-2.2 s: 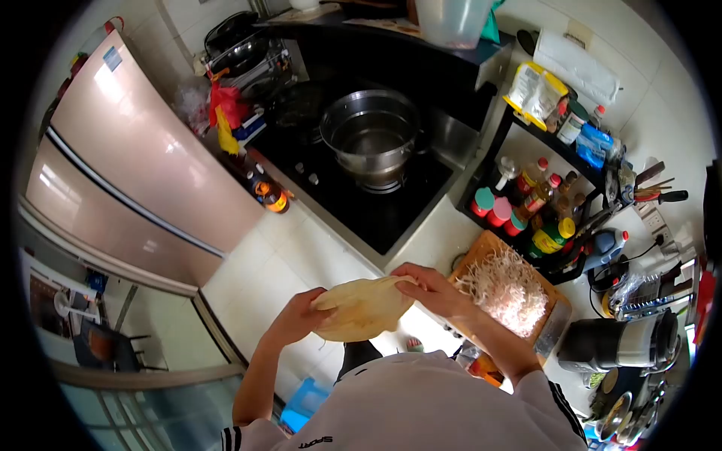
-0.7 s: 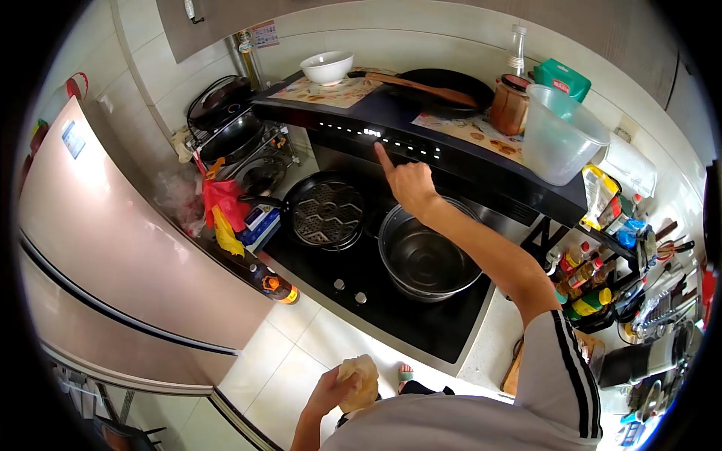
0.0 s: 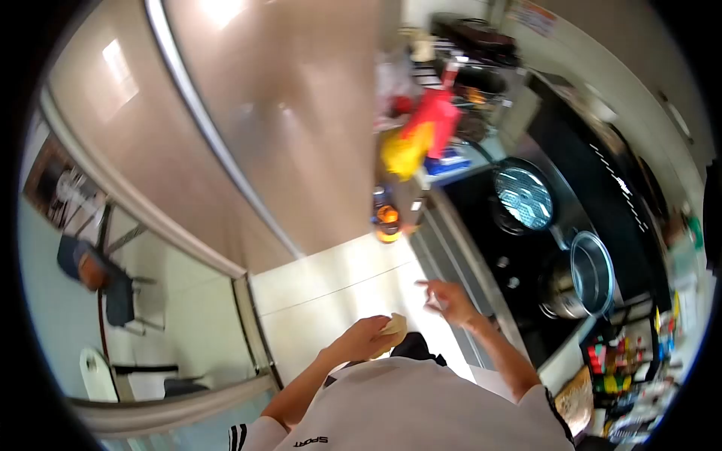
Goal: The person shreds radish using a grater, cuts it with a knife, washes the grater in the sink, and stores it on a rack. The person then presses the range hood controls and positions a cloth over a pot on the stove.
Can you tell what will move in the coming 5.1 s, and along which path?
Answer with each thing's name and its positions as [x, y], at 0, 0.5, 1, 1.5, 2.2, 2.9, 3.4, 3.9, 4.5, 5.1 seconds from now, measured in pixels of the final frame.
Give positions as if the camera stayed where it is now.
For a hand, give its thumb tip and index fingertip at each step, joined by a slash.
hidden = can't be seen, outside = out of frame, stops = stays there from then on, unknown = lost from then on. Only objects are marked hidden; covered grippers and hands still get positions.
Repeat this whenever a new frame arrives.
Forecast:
pale yellow straining cloth: [389, 334] [253, 268] [201, 225] [170, 265] [172, 269] [177, 265] [185, 271] [276, 297] [263, 284] [230, 285]
left hand: [394, 337]/[392, 327] [184, 237]/[177, 225] unknown
right hand: [427, 307]/[423, 289] [260, 261]/[264, 259] [206, 227]/[208, 225] [173, 261]/[177, 261] [173, 269]/[176, 269] [178, 268]/[181, 268] [190, 266]/[193, 266] [280, 303]/[284, 300] [280, 284]/[278, 279] [234, 277]/[237, 273]

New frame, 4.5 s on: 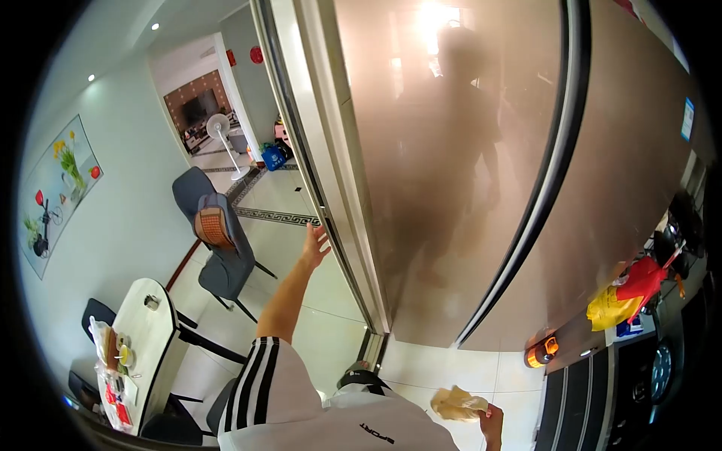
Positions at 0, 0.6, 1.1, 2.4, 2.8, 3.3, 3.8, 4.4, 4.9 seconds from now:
pale yellow straining cloth: [458, 404] [417, 388] [366, 341] [453, 378] [551, 450] hidden hidden hidden hidden
left hand: [309, 222]/[324, 225] [306, 170]/[315, 166] [306, 147]/[311, 137] [450, 364]/[455, 364] [557, 412]/[560, 415] outside unknown
right hand: [478, 413]/[478, 406] [430, 386]/[434, 381] [385, 353]/[388, 349] [472, 399]/[482, 386] outside unknown

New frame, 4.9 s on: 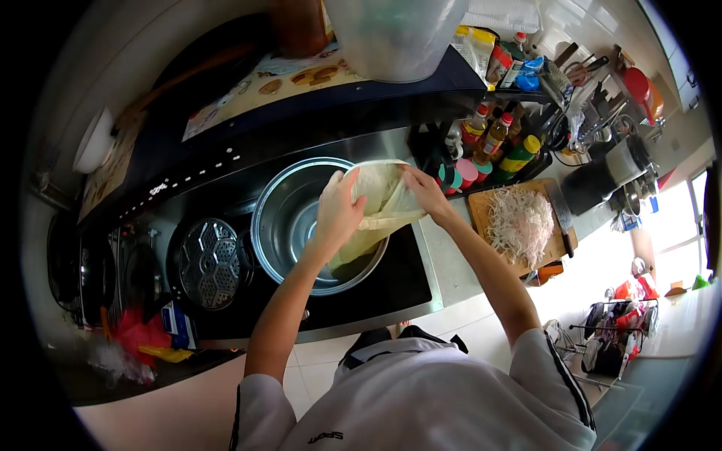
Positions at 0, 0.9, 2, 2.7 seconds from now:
pale yellow straining cloth: [377, 209] [377, 204] [380, 200] [432, 193]
left hand: [362, 197]/[358, 172] [363, 219]/[362, 194] [345, 211]/[350, 197] [423, 218]/[424, 208]
right hand: [406, 175]/[399, 170] [397, 217]/[395, 211] [384, 248]/[378, 235] [611, 195]/[619, 183]

